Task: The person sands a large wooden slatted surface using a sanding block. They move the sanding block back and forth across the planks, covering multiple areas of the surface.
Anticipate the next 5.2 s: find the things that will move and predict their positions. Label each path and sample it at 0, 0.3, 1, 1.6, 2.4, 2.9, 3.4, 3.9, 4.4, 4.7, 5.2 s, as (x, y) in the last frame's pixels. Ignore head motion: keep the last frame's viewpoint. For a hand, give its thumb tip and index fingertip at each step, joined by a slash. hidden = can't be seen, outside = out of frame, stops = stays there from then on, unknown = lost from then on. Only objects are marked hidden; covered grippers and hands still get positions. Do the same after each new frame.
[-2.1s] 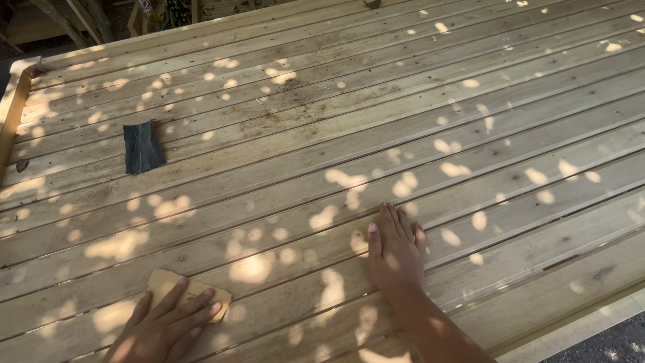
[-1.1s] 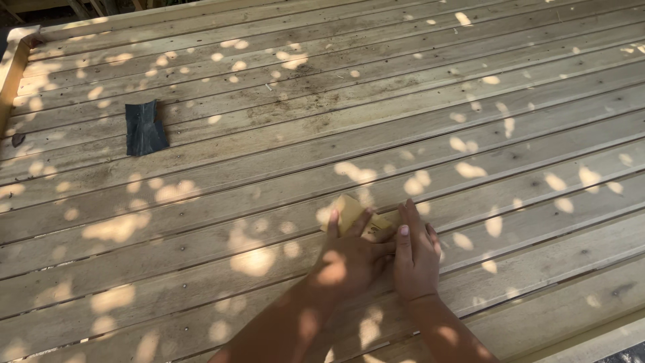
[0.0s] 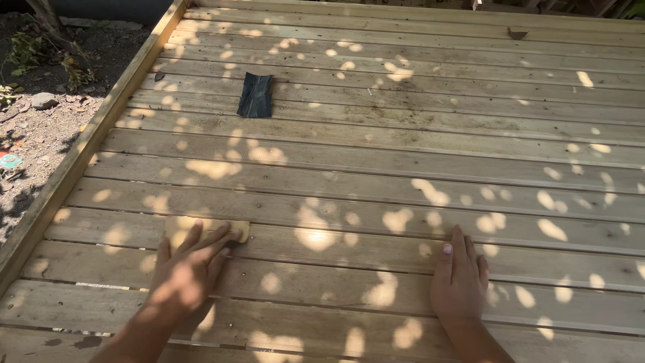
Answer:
tan folded sandpaper: (208, 233) (357, 237) (357, 242) (256, 230) (386, 257) (250, 251) (248, 258) (381, 278) (377, 267) (243, 268) (349, 264)
left hand: (227, 252)/(239, 231) (378, 266)/(388, 244) (375, 277)/(385, 253) (289, 249)/(294, 226) (399, 310)/(413, 285) (278, 274)/(287, 243) (265, 291)/(280, 265) (400, 328)/(412, 311) (404, 329)/(420, 311) (258, 310)/(277, 287) (369, 314)/(380, 303)
right hand: (446, 249)/(458, 229) (448, 248)/(455, 227) (435, 250)/(444, 228) (438, 247)/(443, 227) (449, 243)/(443, 222) (462, 242)/(450, 221) (460, 231)/(440, 222) (440, 229)/(436, 217) (420, 233)/(421, 213) (421, 231)/(421, 214) (425, 231)/(421, 214)

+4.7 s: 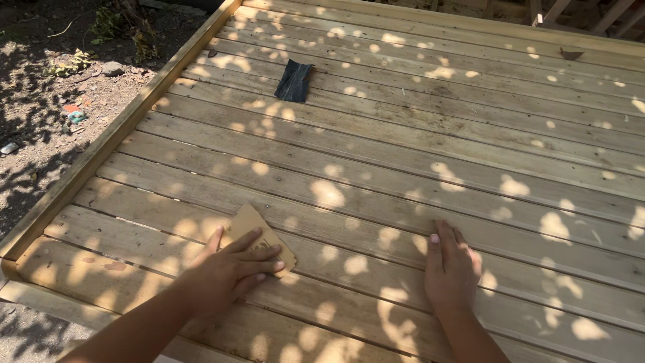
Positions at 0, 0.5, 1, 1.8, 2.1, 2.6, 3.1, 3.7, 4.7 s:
tan folded sandpaper: (258, 240) (358, 257) (386, 264) (406, 272) (222, 235) (423, 290) (242, 251) (338, 284) (314, 274)
left hand: (265, 280)/(286, 265) (369, 308)/(382, 300) (401, 324)/(417, 316) (425, 330)/(445, 315) (237, 272)/(260, 246) (426, 361)/(440, 351) (246, 294)/(267, 281) (354, 332)/(368, 317) (331, 309)/(347, 292)
right hand: (436, 238)/(439, 222) (440, 239)/(440, 223) (439, 239)/(439, 224) (451, 240)/(442, 224) (442, 236)/(437, 222) (477, 263)/(451, 252) (479, 320)/(470, 298) (445, 318)/(455, 292) (390, 314)/(413, 286)

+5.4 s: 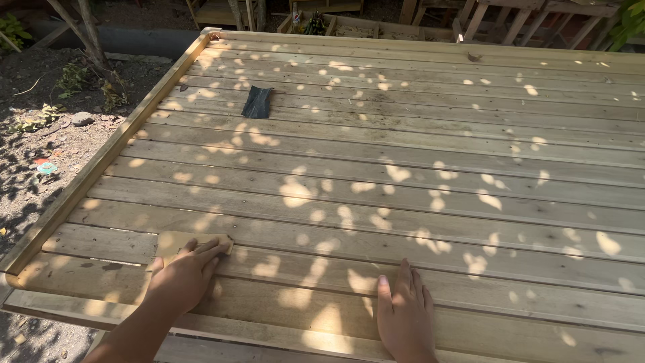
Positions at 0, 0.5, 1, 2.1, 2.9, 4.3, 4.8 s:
tan folded sandpaper: (192, 249) (251, 261) (316, 260) (282, 265) (267, 245) (375, 281) (426, 300)
left hand: (224, 255)/(234, 234) (284, 266)/(285, 252) (337, 295)/(352, 286) (297, 301)/(309, 290) (296, 259)/(304, 248) (378, 339)/(398, 343) outside/(457, 362)
right hand: (384, 281)/(410, 263) (387, 280)/(410, 262) (397, 278)/(412, 261) (404, 272)/(412, 259) (419, 265)/(426, 251) (421, 320)/(442, 303) (425, 339)/(467, 331)

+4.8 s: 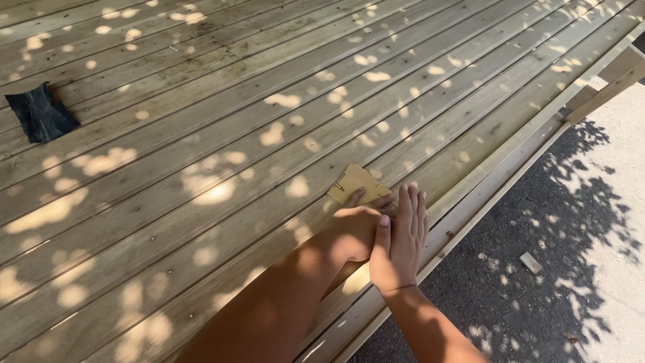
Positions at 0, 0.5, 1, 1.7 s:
tan folded sandpaper: (361, 192) (208, 311) (361, 204) (358, 216)
left hand: (395, 231)/(408, 215) outside/(257, 352) (389, 253)/(403, 236) (353, 216)/(351, 224)
right hand: (387, 217)/(408, 186) (391, 227)/(424, 221) (396, 244)/(422, 231) (393, 243)/(422, 236)

